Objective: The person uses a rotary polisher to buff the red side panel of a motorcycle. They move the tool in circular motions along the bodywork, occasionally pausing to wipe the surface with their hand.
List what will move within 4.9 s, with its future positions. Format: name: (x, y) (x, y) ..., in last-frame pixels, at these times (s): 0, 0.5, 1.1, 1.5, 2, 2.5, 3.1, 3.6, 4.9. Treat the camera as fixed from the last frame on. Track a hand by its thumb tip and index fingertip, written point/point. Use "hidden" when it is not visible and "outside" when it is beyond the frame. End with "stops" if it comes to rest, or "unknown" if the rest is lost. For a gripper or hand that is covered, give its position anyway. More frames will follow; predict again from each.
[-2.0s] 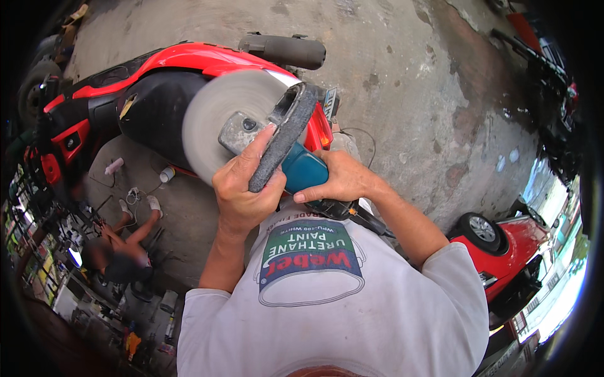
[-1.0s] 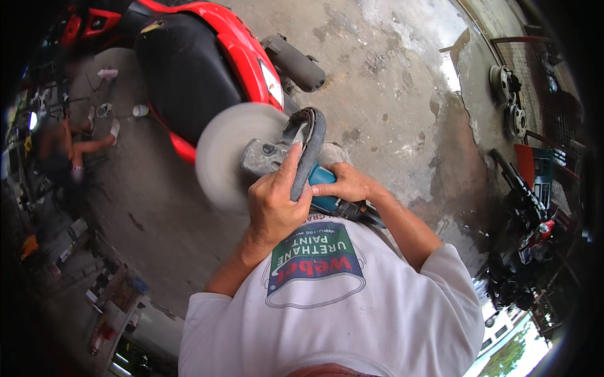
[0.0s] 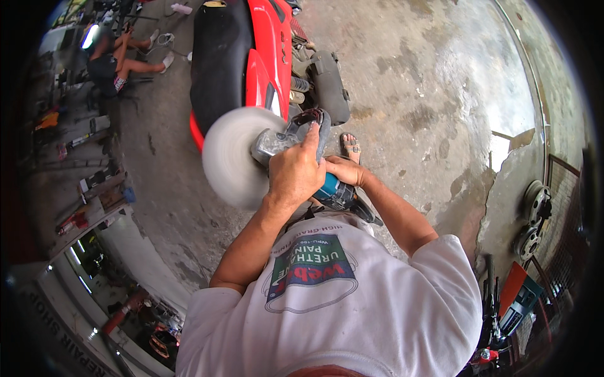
teal rotary polisher: (298, 162) (305, 141) (290, 170) (268, 194) (288, 164) (288, 141) (282, 189) (262, 204) (238, 199)
left hand: (321, 156)/(315, 123) (333, 139)/(328, 107) (312, 184)/(309, 157) (277, 210)/(270, 190) (307, 176)/(306, 147) (315, 148)/(316, 118) (301, 198)/(293, 168) (264, 219)/(255, 199) (237, 220)/(221, 199)
right hand: (314, 161)/(313, 165) (322, 141)/(315, 147) (315, 169)/(311, 168) (284, 193)/(294, 185) (308, 159)/(302, 159) (311, 137)/(301, 138) (300, 188)/(309, 187) (278, 212)/(291, 198) (256, 220)/(264, 192)

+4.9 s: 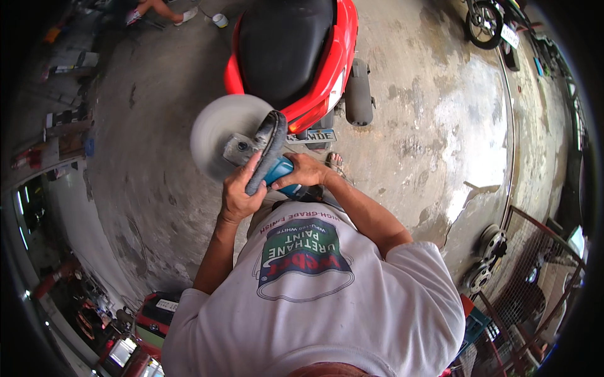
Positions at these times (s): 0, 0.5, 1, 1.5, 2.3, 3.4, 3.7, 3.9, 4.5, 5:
teal rotary polisher: (264, 160) (255, 154) (256, 151) (261, 146) (273, 124) (273, 138) (249, 142) (235, 137) (245, 151) (211, 112)
left hand: (262, 181)/(258, 150) (260, 167)/(252, 160) (260, 161)/(254, 156) (266, 156)/(260, 142) (272, 106)/(288, 87) (266, 126)/(284, 101) (241, 137)/(253, 112) (226, 133)/(235, 108) (238, 161)/(242, 133) (199, 110)/(207, 89)
right hand: (276, 189)/(282, 166) (265, 184)/(285, 156) (267, 180)/(287, 153) (270, 178)/(289, 150) (268, 136)/(265, 145) (266, 152)/(272, 160) (248, 159)/(261, 161) (234, 153)/(248, 158) (247, 174)/(261, 170) (208, 129)/(230, 134)

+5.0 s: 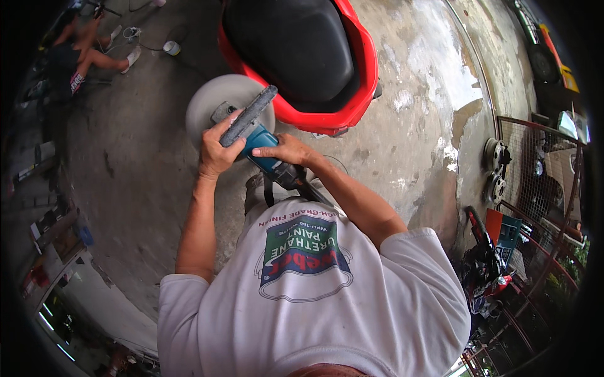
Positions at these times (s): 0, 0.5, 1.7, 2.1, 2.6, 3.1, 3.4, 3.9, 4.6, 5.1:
teal rotary polisher: (250, 135) (276, 165) (275, 156) (301, 163) (262, 139) (294, 151) (282, 150) (232, 126) (233, 117) (280, 145)
left hand: (242, 136)/(242, 109) (274, 179)/(268, 149) (283, 187)/(279, 172) (305, 192)/(300, 178) (259, 143)/(247, 132) (302, 159)/(289, 150) (295, 155)/(281, 145) (219, 131)/(221, 107) (232, 109)/(237, 91) (281, 145)/(296, 106)
right hand: (255, 155)/(269, 151) (286, 189)/(296, 175) (292, 181)/(292, 152) (319, 190)/(309, 162) (272, 165)/(286, 147) (305, 182)/(316, 160) (295, 184)/(302, 166) (236, 156)/(247, 149) (231, 138)/(239, 142) (287, 163)/(279, 168)

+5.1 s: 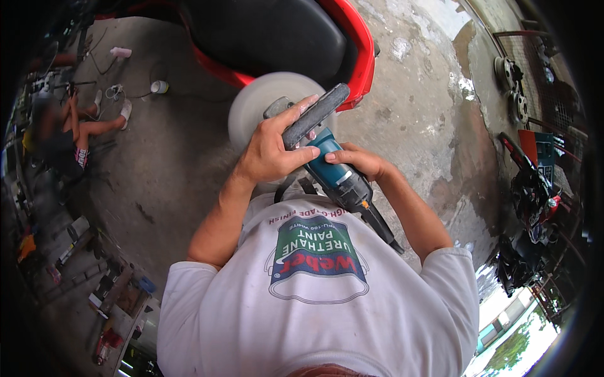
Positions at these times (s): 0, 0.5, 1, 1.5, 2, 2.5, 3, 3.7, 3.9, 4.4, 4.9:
teal rotary polisher: (311, 141) (247, 110) (291, 125) (282, 129) (317, 143) (233, 119) (312, 83) (355, 39) (367, 55) (284, 88) (204, 116)
left hand: (314, 144)/(312, 99) (247, 79)/(252, 57) (303, 99)/(309, 74) (289, 107)/(295, 81) (325, 125)/(332, 95) (224, 99)/(227, 77) (313, 70)/(329, 39) (349, 27)/(362, 4) (367, 48)/(384, 23) (277, 91)/(267, 60) (191, 115)/(189, 101)
right hand: (325, 156)/(317, 162) (254, 112)/(249, 139) (306, 131)/(292, 155) (290, 140)/(278, 158) (331, 157)/(320, 172) (238, 126)/(240, 147) (314, 119)/(311, 117) (359, 67)/(340, 79) (371, 90)/(352, 94) (307, 118)/(304, 114) (205, 138)/(227, 130)

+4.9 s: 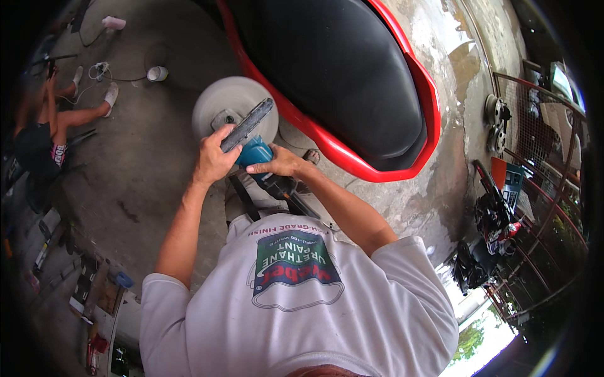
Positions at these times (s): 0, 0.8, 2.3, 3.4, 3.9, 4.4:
teal rotary polisher: (248, 144) (240, 127) (317, 177) (325, 175) (283, 142) (283, 138)
left hand: (239, 145)/(236, 125) (232, 121)/(245, 102) (316, 197)/(312, 178) (334, 182)/(326, 168) (288, 143)/(285, 126) (289, 139)/(286, 128)
right hand: (248, 171)/(261, 156) (234, 156)/(242, 147) (328, 202)/(333, 174) (333, 200)/(345, 172) (288, 172)/(307, 146) (286, 169)/(302, 142)

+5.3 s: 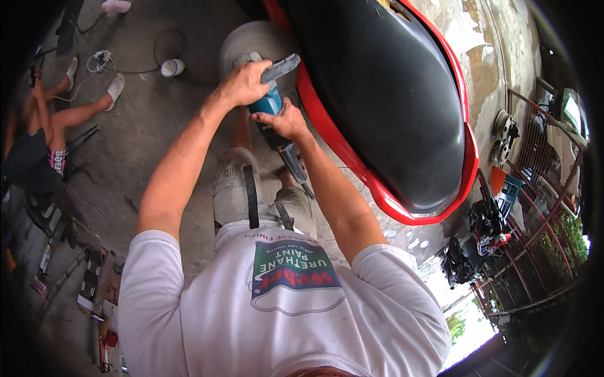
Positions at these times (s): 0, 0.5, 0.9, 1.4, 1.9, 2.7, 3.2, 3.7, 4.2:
teal rotary polisher: (262, 90) (292, 159) (267, 105) (274, 112) (286, 148) (299, 159) (283, 142) (265, 92) (292, 160)
left hand: (268, 81)/(270, 69) (300, 173)/(298, 163) (268, 113)/(273, 100) (274, 126)/(275, 105) (290, 155)/(290, 142) (295, 167)/(306, 141) (277, 150)/(290, 126) (266, 99)/(257, 77) (305, 175)/(294, 168)
right hand: (253, 119)/(282, 103) (290, 187)/(297, 164) (261, 128)/(273, 115) (266, 141)/(283, 124) (281, 178)/(293, 157) (291, 188)/(297, 171) (274, 169)/(279, 155) (258, 120)/(278, 106) (290, 185)/(301, 159)

